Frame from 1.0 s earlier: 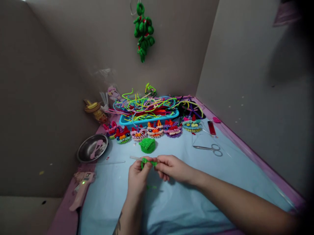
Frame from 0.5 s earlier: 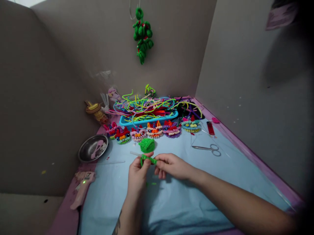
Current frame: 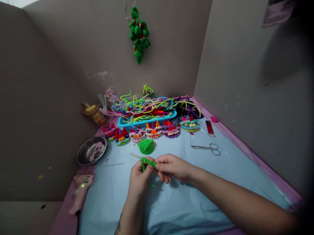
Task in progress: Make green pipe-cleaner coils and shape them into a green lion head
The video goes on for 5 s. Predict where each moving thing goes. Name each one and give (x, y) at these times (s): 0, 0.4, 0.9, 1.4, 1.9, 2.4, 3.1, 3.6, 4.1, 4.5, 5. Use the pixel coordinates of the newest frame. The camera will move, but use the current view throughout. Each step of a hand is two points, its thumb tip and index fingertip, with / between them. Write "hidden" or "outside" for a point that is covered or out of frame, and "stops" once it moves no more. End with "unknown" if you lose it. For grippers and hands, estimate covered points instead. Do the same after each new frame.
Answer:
green pipe-cleaner coil: (149, 163) (148, 162) (150, 162) (150, 158) (151, 165) (151, 165) (153, 162) (157, 163) (157, 163) (154, 163) (157, 163)
translucent glue stick: (140, 158) (139, 159) (142, 155) (144, 153) (144, 160) (144, 162) (145, 161) (147, 161) stops
left hand: (152, 164)/(152, 162) (152, 163)/(151, 161) (152, 162)/(153, 160) (147, 162)/(146, 155) (146, 163)/(146, 162) (147, 165)/(147, 168) (144, 161)/(148, 164) (147, 162)/(149, 161) (149, 163)/(150, 164) stops
right hand: (154, 165)/(158, 173) (152, 165)/(155, 168) (154, 163)/(155, 172) (153, 161)/(154, 169) (154, 169)/(156, 176) (155, 168)/(157, 172) (160, 161)/(160, 166) (156, 164)/(155, 168) (159, 163)/(160, 165) (155, 165)/(152, 168) (158, 162)/(158, 165)

